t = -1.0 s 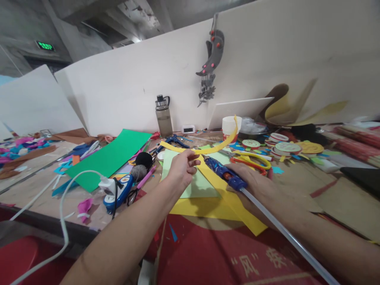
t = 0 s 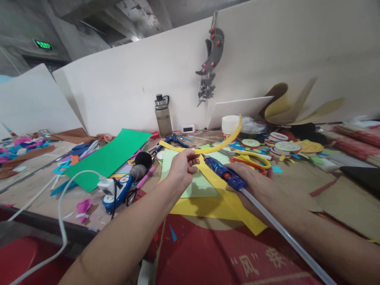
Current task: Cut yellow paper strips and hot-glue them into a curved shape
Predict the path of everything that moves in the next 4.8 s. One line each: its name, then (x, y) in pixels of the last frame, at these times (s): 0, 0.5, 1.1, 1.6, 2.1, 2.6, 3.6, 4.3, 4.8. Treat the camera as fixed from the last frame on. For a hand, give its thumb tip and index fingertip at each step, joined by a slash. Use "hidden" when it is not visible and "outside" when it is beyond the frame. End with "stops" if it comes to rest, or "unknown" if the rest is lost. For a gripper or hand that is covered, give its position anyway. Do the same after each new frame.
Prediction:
blue hot glue gun: (226, 173) (226, 174) (224, 174) (225, 173) (227, 172) (226, 173) (223, 176) (219, 178) (220, 178)
left hand: (194, 153)/(193, 153) (194, 154)/(193, 153) (195, 153)/(193, 153) (200, 154)/(198, 155) (195, 153)/(194, 153) (197, 153)/(196, 154) (202, 153)/(199, 156) stops
right hand: (233, 184)/(221, 170) (233, 183)/(221, 170) (237, 183)/(223, 170) (241, 183)/(223, 170) (235, 181)/(224, 169) (240, 182)/(224, 170) stops

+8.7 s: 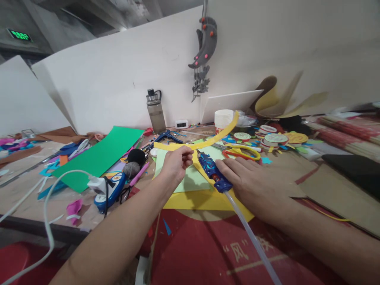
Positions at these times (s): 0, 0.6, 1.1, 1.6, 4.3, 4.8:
blue hot glue gun: (214, 172) (213, 172) (215, 171) (218, 168) (301, 173) (309, 183)
narrow yellow paper strip: (198, 146) (199, 146) (198, 145) (195, 144) (188, 143) (190, 144)
left hand: (192, 149)/(190, 150) (193, 149)/(191, 151) (194, 150)/(192, 151) (189, 148)/(188, 150) (183, 145)/(181, 148) (183, 147)/(182, 150)
right hand: (231, 173)/(215, 163) (230, 173)/(215, 163) (230, 172)/(216, 162) (234, 172)/(218, 162) (326, 163)/(305, 156) (240, 141)/(240, 149)

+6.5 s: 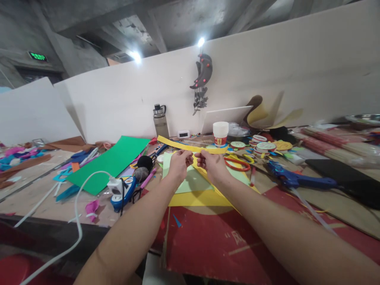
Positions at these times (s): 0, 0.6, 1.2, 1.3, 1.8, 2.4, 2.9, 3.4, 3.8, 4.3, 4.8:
narrow yellow paper strip: (192, 149) (195, 148) (190, 145) (188, 146) (196, 152) (197, 154) (197, 154) (198, 155) (195, 153) (196, 155) (192, 155)
left hand: (193, 152)/(190, 153) (196, 150)/(194, 151) (186, 145)/(182, 146) (187, 146)/(185, 147) (200, 154)/(196, 157) (197, 152)/(196, 155) (196, 153)/(196, 154) (197, 152)/(198, 152) (194, 153)/(193, 154) (198, 153)/(195, 155) (188, 149)/(187, 151)
right hand: (200, 151)/(198, 154) (202, 151)/(200, 153) (199, 147)/(198, 149) (198, 146)/(196, 149) (200, 152)/(200, 155) (198, 153)/(200, 156) (198, 152)/(200, 156) (198, 151)/(202, 155) (195, 151)/(197, 156) (198, 151)/(199, 157) (192, 156)/(190, 156)

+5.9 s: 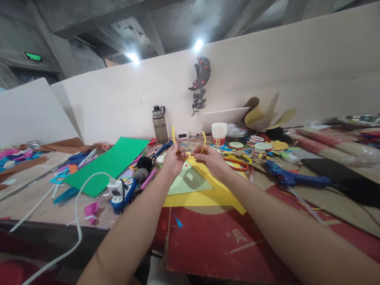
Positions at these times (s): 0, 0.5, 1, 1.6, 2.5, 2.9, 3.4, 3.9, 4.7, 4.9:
narrow yellow paper strip: (188, 155) (180, 166) (186, 166) (191, 161) (196, 163) (197, 162) (196, 162) (194, 160) (197, 152) (195, 151)
left hand: (178, 141)/(183, 140) (166, 140)/(174, 144) (177, 136)/(185, 144) (193, 150)/(193, 159) (192, 168)/(197, 164) (193, 166)/(194, 166) (191, 163)/(193, 165) (189, 157)/(191, 159) (190, 160)/(197, 158) (191, 150)/(195, 151)
right hand: (193, 154)/(196, 152) (184, 162)/(182, 168) (194, 148)/(193, 159) (198, 159)/(200, 163) (199, 165)/(202, 166) (202, 155)/(202, 159) (200, 167)/(197, 162) (201, 156)/(199, 147) (198, 155)/(199, 153) (196, 155)/(196, 154)

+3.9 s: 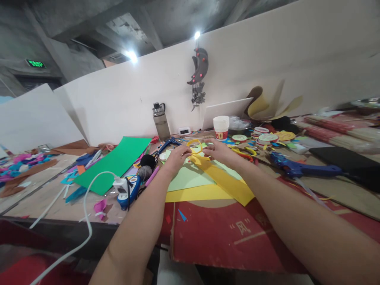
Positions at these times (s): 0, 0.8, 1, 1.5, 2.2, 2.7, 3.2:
narrow yellow paper strip: (195, 155) (199, 147) (196, 146) (192, 142) (179, 139) (181, 141) (180, 143)
left hand: (191, 153)/(192, 154) (191, 155)/(198, 153) (192, 145)/(196, 146) (194, 143)/(193, 141) (193, 142)/(192, 137) (196, 144)/(198, 140) (199, 149)/(199, 150)
right hand: (203, 151)/(201, 142) (200, 150)/(201, 148) (197, 151)/(197, 149) (195, 149)/(196, 148) (197, 145)/(191, 145) (199, 145)/(195, 147) (199, 149)/(195, 152)

